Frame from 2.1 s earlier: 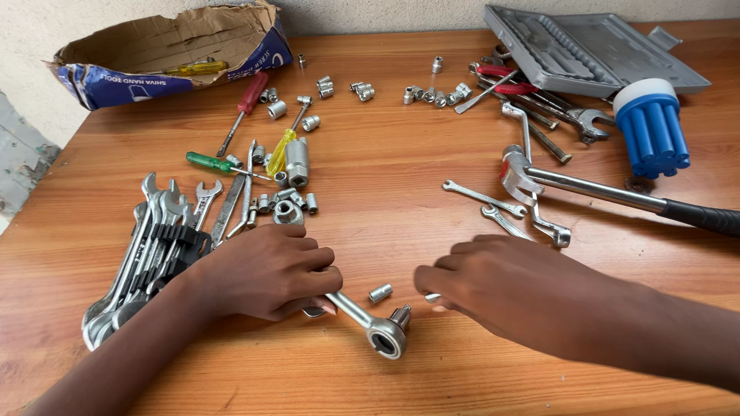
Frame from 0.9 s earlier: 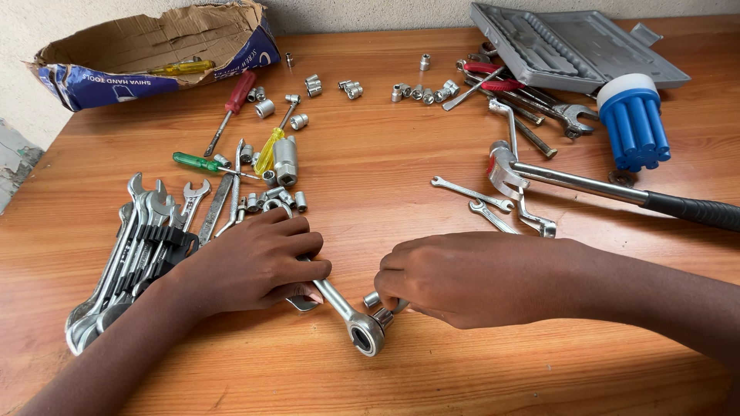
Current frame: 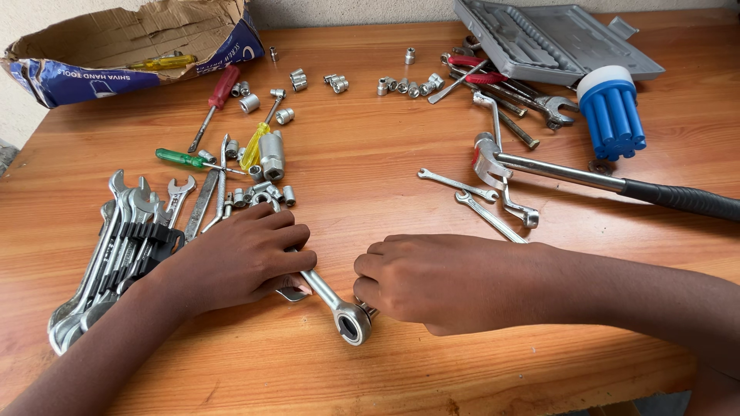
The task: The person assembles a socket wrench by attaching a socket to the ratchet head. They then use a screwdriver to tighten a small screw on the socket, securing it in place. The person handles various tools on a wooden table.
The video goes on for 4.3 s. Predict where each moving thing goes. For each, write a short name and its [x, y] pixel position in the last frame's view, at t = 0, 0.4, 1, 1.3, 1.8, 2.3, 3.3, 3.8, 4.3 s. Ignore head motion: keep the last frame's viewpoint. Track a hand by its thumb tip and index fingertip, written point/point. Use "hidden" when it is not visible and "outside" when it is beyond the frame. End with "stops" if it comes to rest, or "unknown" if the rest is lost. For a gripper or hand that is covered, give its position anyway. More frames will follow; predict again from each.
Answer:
steel socket extension bar: hidden hidden [390, 290] [396, 280] [384, 296] [388, 287] [363, 263] stops
small narrow steel socket: [362, 296] [363, 300] [361, 291] [324, 278] stops
steel ratchet wrench: [323, 290] [321, 293] [322, 294] [322, 293] [319, 290] [316, 291] [318, 295] [296, 306] [296, 306]
left hand: [295, 286]/[308, 265] [296, 286]/[306, 267] [302, 289]/[303, 269] [303, 289]/[305, 269] [302, 288]/[309, 267] [299, 288]/[306, 268] [307, 286]/[304, 264] [312, 290]/[298, 264] [241, 220]/[238, 190]
right hand: [414, 295]/[381, 290] [421, 293]/[386, 293] [398, 295]/[386, 286] [408, 293]/[401, 276] [401, 296]/[393, 285] [404, 298]/[393, 282] [392, 159]/[394, 149] [460, 107]/[457, 97] [468, 122]/[481, 103]

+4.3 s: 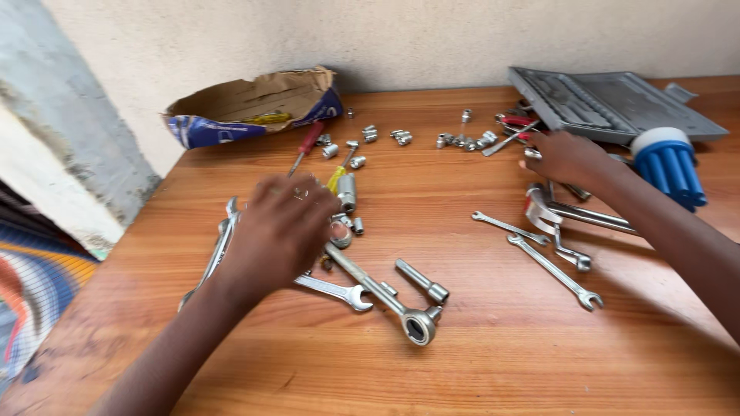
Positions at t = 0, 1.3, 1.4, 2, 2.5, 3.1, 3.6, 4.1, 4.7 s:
yellow-handled screwdriver: [340, 172] [336, 172] [330, 168] [343, 143] [410, 167] [389, 183] [381, 197] stops
left hand: [331, 230]/[332, 206] [318, 191]/[316, 186] [311, 185]/[312, 177] [315, 153]/[314, 139] [336, 168]/[342, 160] [336, 193]/[354, 166] [336, 188]/[347, 169] [328, 192]/[347, 170] [338, 188]/[360, 152]
right hand: [523, 165]/[536, 149] [502, 175]/[509, 143] [504, 172]/[509, 138] [449, 176]/[455, 139] [450, 187]/[445, 162] [436, 210]/[448, 188] [446, 236]/[435, 217] [453, 236]/[448, 228] [434, 242]/[440, 226]

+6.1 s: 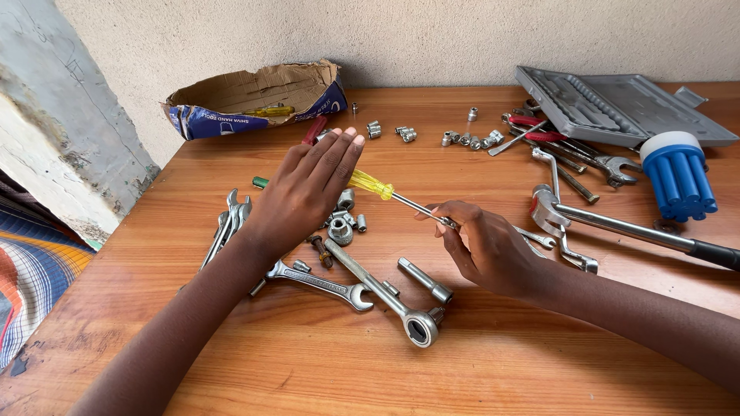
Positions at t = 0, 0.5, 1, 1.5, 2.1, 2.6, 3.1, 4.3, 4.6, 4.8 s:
yellow-handled screwdriver: [387, 192] [388, 197] [385, 193] [378, 186] [376, 185] [370, 196] [367, 203] stops
left hand: [336, 173]/[361, 137] [339, 177]/[359, 139] [335, 173]/[351, 142] [335, 177]/[341, 144] [331, 176]/[333, 158] [326, 175]/[322, 170] [328, 177]/[327, 167] [329, 176]/[334, 165] [328, 178]/[326, 170] [325, 177]/[326, 169]
right hand: [443, 231]/[442, 210] [438, 234]/[440, 211] [436, 228]/[450, 204] [443, 221]/[460, 198] [441, 224]/[450, 196] [435, 229]/[441, 200] [431, 233]/[438, 206] [428, 236]/[435, 216] stops

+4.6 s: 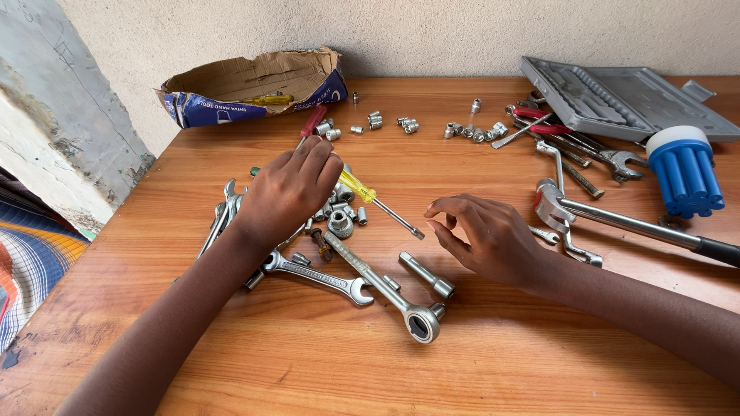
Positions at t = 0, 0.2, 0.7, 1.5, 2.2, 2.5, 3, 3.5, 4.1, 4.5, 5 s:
yellow-handled screwdriver: [370, 196] [371, 195] [375, 186] [392, 202] [410, 225] [410, 225] [411, 215] [406, 222] [409, 220] [408, 220] [406, 226]
left hand: [329, 168]/[327, 160] [327, 167]/[328, 159] [325, 165]/[328, 151] [346, 175]/[363, 140] [370, 201]/[391, 162] [365, 201]/[384, 173] [359, 197]/[383, 162] [366, 203]/[364, 190] [366, 200]/[373, 172] [356, 195]/[381, 164] [363, 201]/[362, 181]
right hand: [431, 231]/[438, 211] [432, 231]/[436, 213] [429, 234]/[436, 215] [458, 263]/[461, 242] [464, 296]/[475, 273] [469, 288]/[482, 268] [475, 283]/[478, 264] [472, 283]/[476, 260] [473, 285]/[475, 263] [470, 288]/[475, 261] [468, 291]/[475, 263]

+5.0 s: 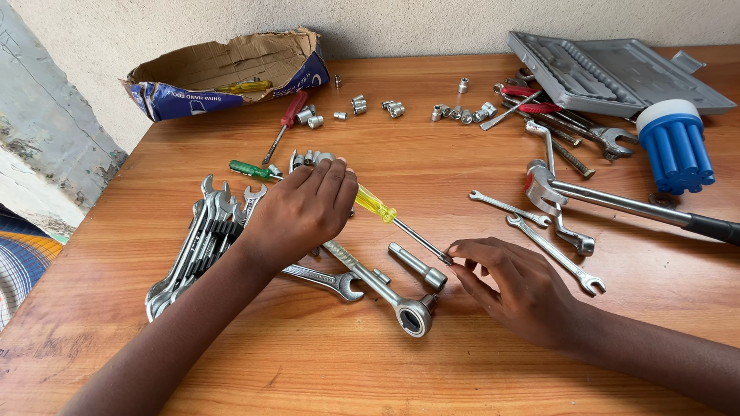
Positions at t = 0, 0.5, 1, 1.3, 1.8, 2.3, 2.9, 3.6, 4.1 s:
yellow-handled screwdriver: [390, 215] [386, 224] [392, 215] [387, 215] [388, 220] [388, 222] [390, 213] [391, 222] [390, 231]
left hand: [344, 192]/[341, 171] [332, 186]/[334, 190] [332, 187]/[345, 171] [340, 185]/[358, 159] [335, 185]/[334, 184] [335, 187]/[332, 196] [343, 185]/[363, 154] [340, 195]/[340, 190] [343, 196]/[341, 198]

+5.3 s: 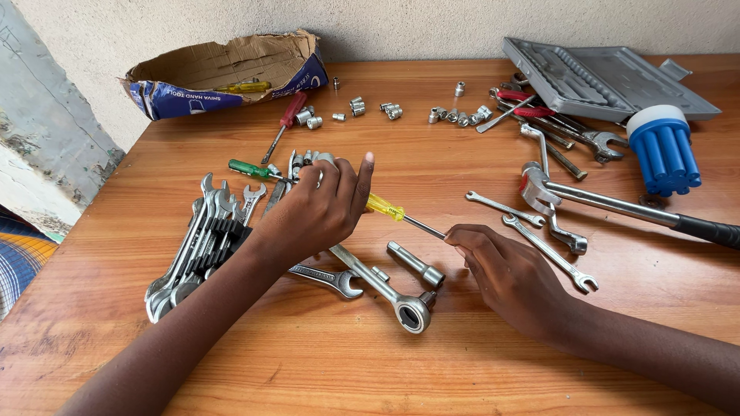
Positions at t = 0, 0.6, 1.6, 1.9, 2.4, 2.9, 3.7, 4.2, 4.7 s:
left hand: [333, 185]/[367, 157] [342, 196]/[367, 163] [356, 211]/[360, 191] [356, 212]/[364, 191] [369, 231]/[363, 205] [347, 210]/[364, 196] [341, 212]/[373, 189] [348, 212]/[369, 190] [341, 212]/[362, 192]

